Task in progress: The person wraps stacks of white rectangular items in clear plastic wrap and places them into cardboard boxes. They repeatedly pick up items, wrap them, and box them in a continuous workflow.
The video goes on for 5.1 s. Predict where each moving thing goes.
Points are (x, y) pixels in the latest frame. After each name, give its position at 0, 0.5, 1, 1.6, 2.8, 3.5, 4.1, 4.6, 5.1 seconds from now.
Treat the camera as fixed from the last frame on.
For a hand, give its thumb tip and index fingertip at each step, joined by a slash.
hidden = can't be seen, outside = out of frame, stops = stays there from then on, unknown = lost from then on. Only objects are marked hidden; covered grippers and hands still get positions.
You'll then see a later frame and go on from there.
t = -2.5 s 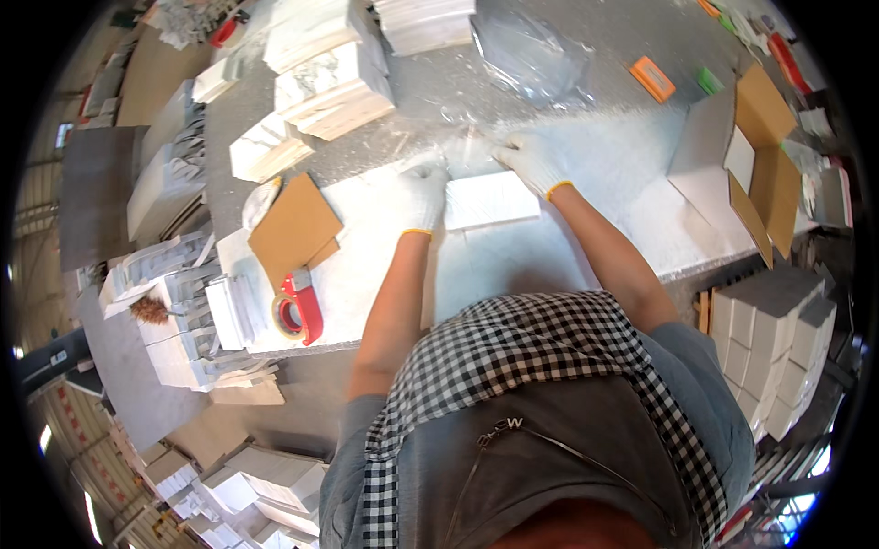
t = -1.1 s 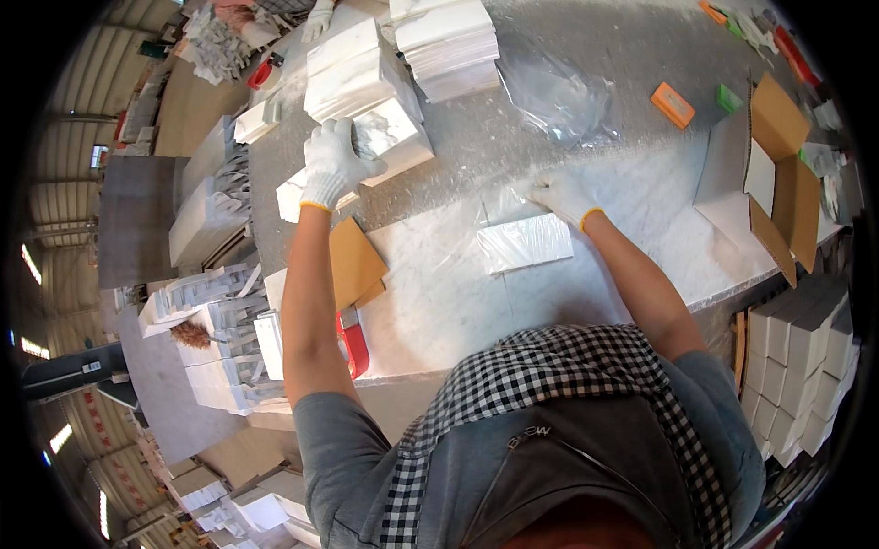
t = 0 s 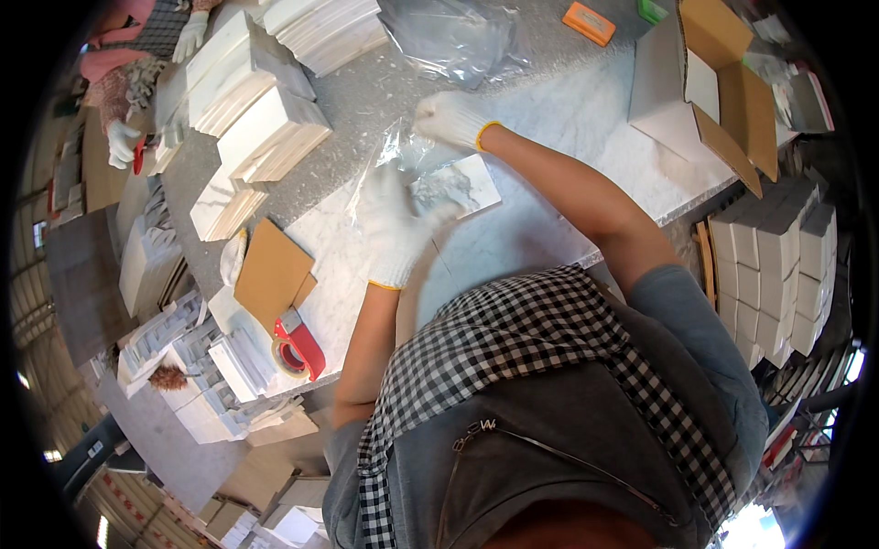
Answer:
clear plastic sheet: (396, 151) (345, 100) (451, 224) (457, 257) (463, 236) (483, 237) (475, 252) (443, 173) (427, 175)
plain white marble tile: (251, 129) (251, 129) (251, 129) (251, 129) (259, 124) (426, 166) (452, 188) (443, 197) (443, 197)
left hand: (454, 203)/(395, 161) (387, 149)/(365, 131) (438, 293)/(441, 277) (441, 307)/(439, 286) (267, 153)/(238, 119) (445, 207)/(402, 163) (436, 202)/(403, 151) (420, 209)/(394, 169) (372, 165)/(365, 165)
right hand: (419, 123)/(425, 118) (377, 56)/(376, 47) (509, 227)/(494, 218) (504, 269)/(490, 264) (510, 267)/(502, 266) (513, 264)/(496, 253) (527, 274)/(515, 273) (457, 131)/(445, 130) (438, 141)/(443, 139)

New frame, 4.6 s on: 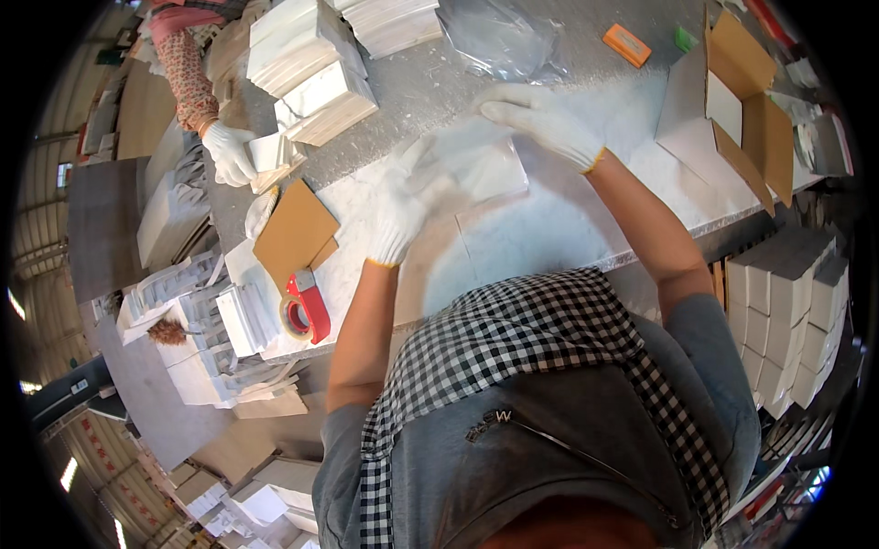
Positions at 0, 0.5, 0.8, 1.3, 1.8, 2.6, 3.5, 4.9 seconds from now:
clear plastic sheet: (470, 151) (456, 161) (457, 162) (451, 158) (459, 158) (440, 141) stops
white marble tile with a dark vein: (312, 95) (312, 95) (317, 91) (315, 93) (337, 104) (446, 169) stops
left hand: (444, 181)/(426, 144) (406, 142)/(400, 142) (331, 119)/(304, 88) (325, 120)/(301, 91) (358, 132)/(324, 106) (445, 171)/(406, 138) (273, 156)/(273, 161) (258, 173)/(269, 163)
right hand: (486, 112)/(477, 112) (470, 132)/(475, 132) (470, 133)/(473, 132) (464, 131)/(469, 129) (468, 126)/(478, 122) (451, 112)/(450, 109) (476, 144)/(477, 144) (480, 141)/(477, 141)

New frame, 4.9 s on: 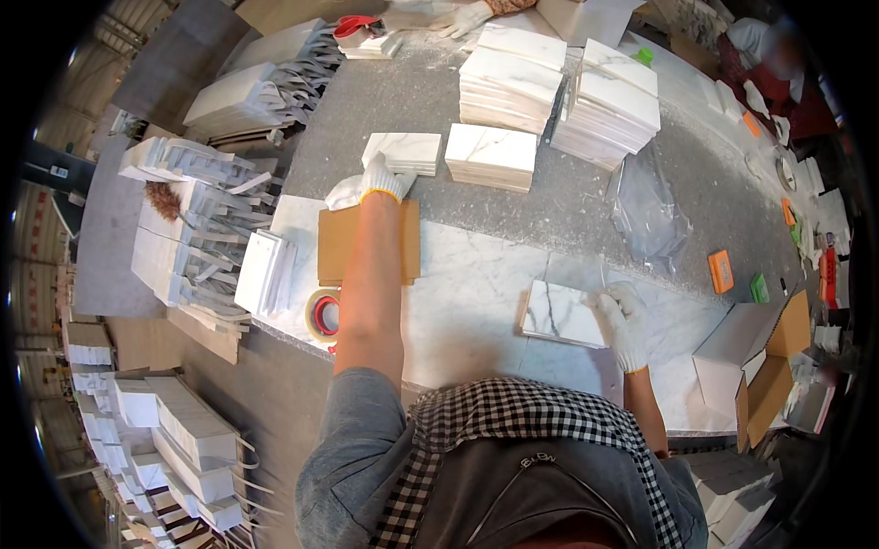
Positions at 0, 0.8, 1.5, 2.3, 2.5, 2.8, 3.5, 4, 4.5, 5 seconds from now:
bundle of white marble tiles: (562, 316) (562, 316) (562, 316) (562, 316) (562, 316) (562, 316) (562, 299) (558, 317) (544, 355) (543, 356)
clear plastic sheet: (574, 274) (575, 285) (578, 283) (596, 245) (579, 305) (560, 318) (560, 306) (555, 323) (541, 360) (538, 359)
small stack of white tiles: (402, 152) (415, 98) (425, 106) stops
left hand: (377, 151)/(390, 149) (407, 89)/(401, 100) (389, 83)/(390, 91) (559, 240)/(567, 221) (536, 305)/(549, 290) (513, 347)/(523, 337) (542, 310)/(537, 290) (536, 344)/(530, 282) (536, 390)/(520, 313) (528, 368)/(521, 322)
right hand: (603, 300)/(599, 297) (600, 313)/(596, 309) (602, 306)/(598, 302) (620, 269)/(610, 258) (607, 321)/(603, 311) (597, 345)/(597, 338) (588, 320)/(605, 311) (570, 354)/(601, 302) (552, 391)/(593, 325) (548, 395)/(585, 329)

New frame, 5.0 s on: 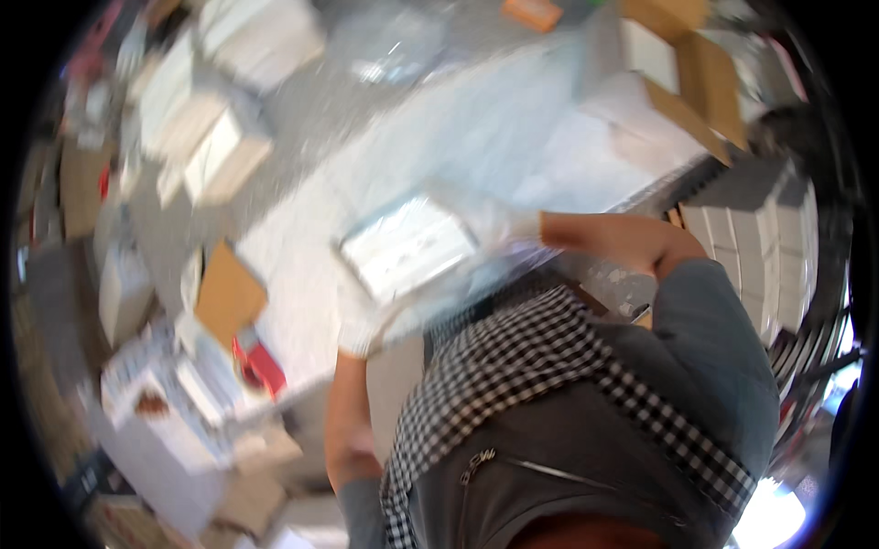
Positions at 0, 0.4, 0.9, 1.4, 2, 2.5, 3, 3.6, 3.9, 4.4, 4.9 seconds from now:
bundle of white marble tiles: (408, 248) (402, 244) (575, 172) (703, 27) (667, 29) (649, 27) (672, 25) (658, 35) stops
clear plastic sheet: (411, 254) (404, 249) (541, 188) (684, 45) (651, 48) (631, 52) (653, 38) hidden hidden hidden hidden
left hand: (396, 275)/(372, 237) (404, 284)/(356, 227) (528, 269)/(464, 81) (664, 28)/outside (614, 42)/outside (592, 41)/outside (603, 39)/outside (547, 92)/(521, 53) (465, 185)/(435, 174) (408, 216)/(386, 199) (364, 287)/(348, 273)
right hand: (461, 271)/(427, 187) (465, 262)/(410, 198) (596, 245)/(578, 93) (717, 74)/(710, 13) (676, 77)/(673, 18) (656, 66)/(665, 31) (667, 68)/(647, 37) (626, 71)/(599, 49) (642, 67)/(616, 46) (564, 27)/(555, 10) (405, 52)/(412, 35)

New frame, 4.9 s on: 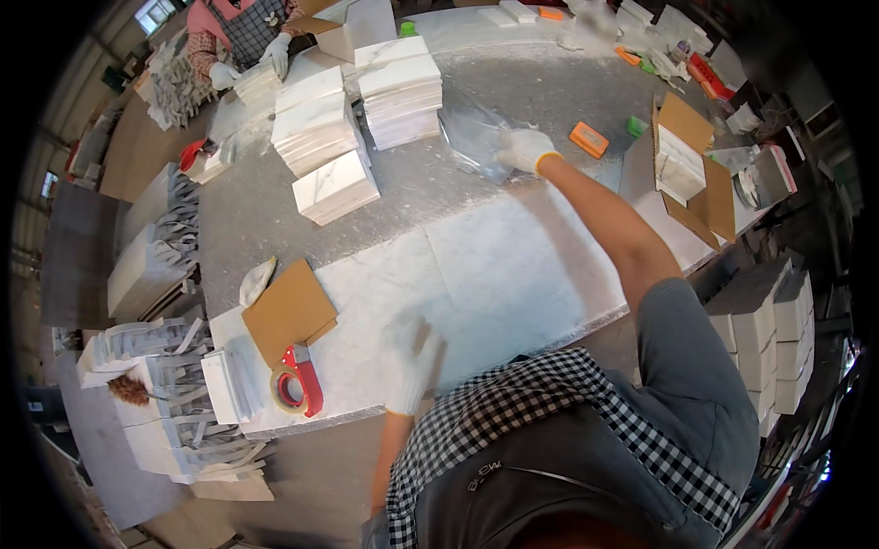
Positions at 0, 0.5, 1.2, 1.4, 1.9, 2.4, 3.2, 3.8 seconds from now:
clear plastic sheet: (483, 141) (484, 139) (472, 235) (458, 235) (425, 273) (380, 286) (402, 283) (385, 255)
left hand: (434, 336)/(421, 322) (443, 308)/(428, 289) (428, 198)/(429, 208) (369, 189)/(376, 195) (373, 244)/(400, 260) (364, 231)/(368, 237) (336, 255)/(346, 282) (244, 322)/(255, 319)
right hand: (498, 157)/(503, 145) (491, 118)/(494, 115) (477, 266)/(473, 256) (488, 247)/(488, 238) (468, 246)/(465, 238) (462, 266)/(459, 241) (473, 176)/(463, 181) (511, 119)/(521, 91)

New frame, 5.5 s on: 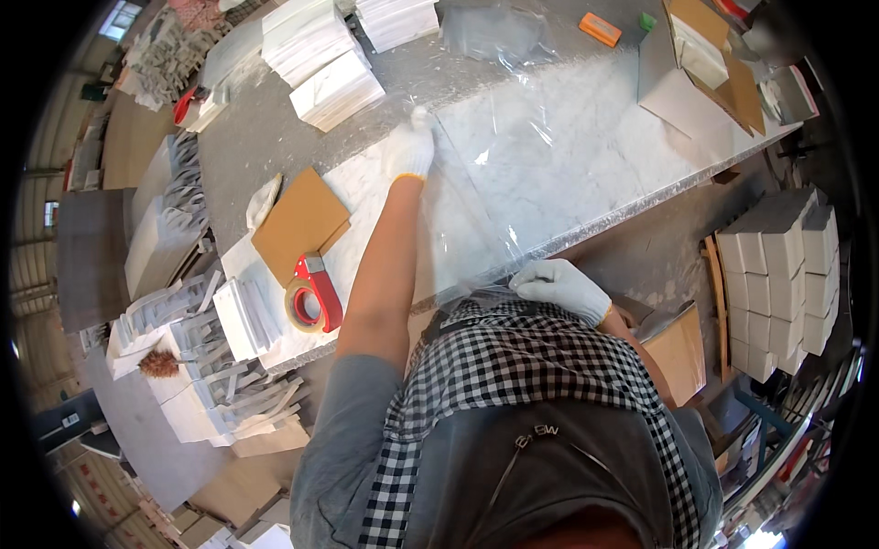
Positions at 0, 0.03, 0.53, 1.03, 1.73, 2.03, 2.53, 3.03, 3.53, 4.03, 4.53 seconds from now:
clear plastic sheet: (492, 185) (493, 185) (491, 168) (487, 150) (469, 115) (469, 115) (469, 115) (469, 115) (469, 115) (479, 99) (488, 105)
white marble tile with thin veins: (328, 84) (328, 84) (328, 84) (328, 84) (328, 84) (328, 84) (338, 82) (336, 79) (458, 158) stops
left hand: (419, 122)/(411, 132) (418, 123)/(411, 132) (486, 197)/(467, 171) (509, 224)/(491, 186) (494, 225)/(483, 194) (378, 133)/(355, 114) (332, 114)/(315, 88) (330, 110)/(311, 80) (455, 193)/(434, 149) (458, 197)/(436, 151) (457, 201)/(433, 147)
right hand: (520, 292)/(517, 292) (522, 294)/(519, 292) (529, 298)/(528, 294) (525, 265)/(528, 257) (458, 140)/(449, 129) (456, 133)/(447, 120) (452, 131)/(443, 118) (454, 130)/(445, 107) (463, 125)/(456, 90) (524, 113)/(513, 90) (544, 58)/(535, 51)

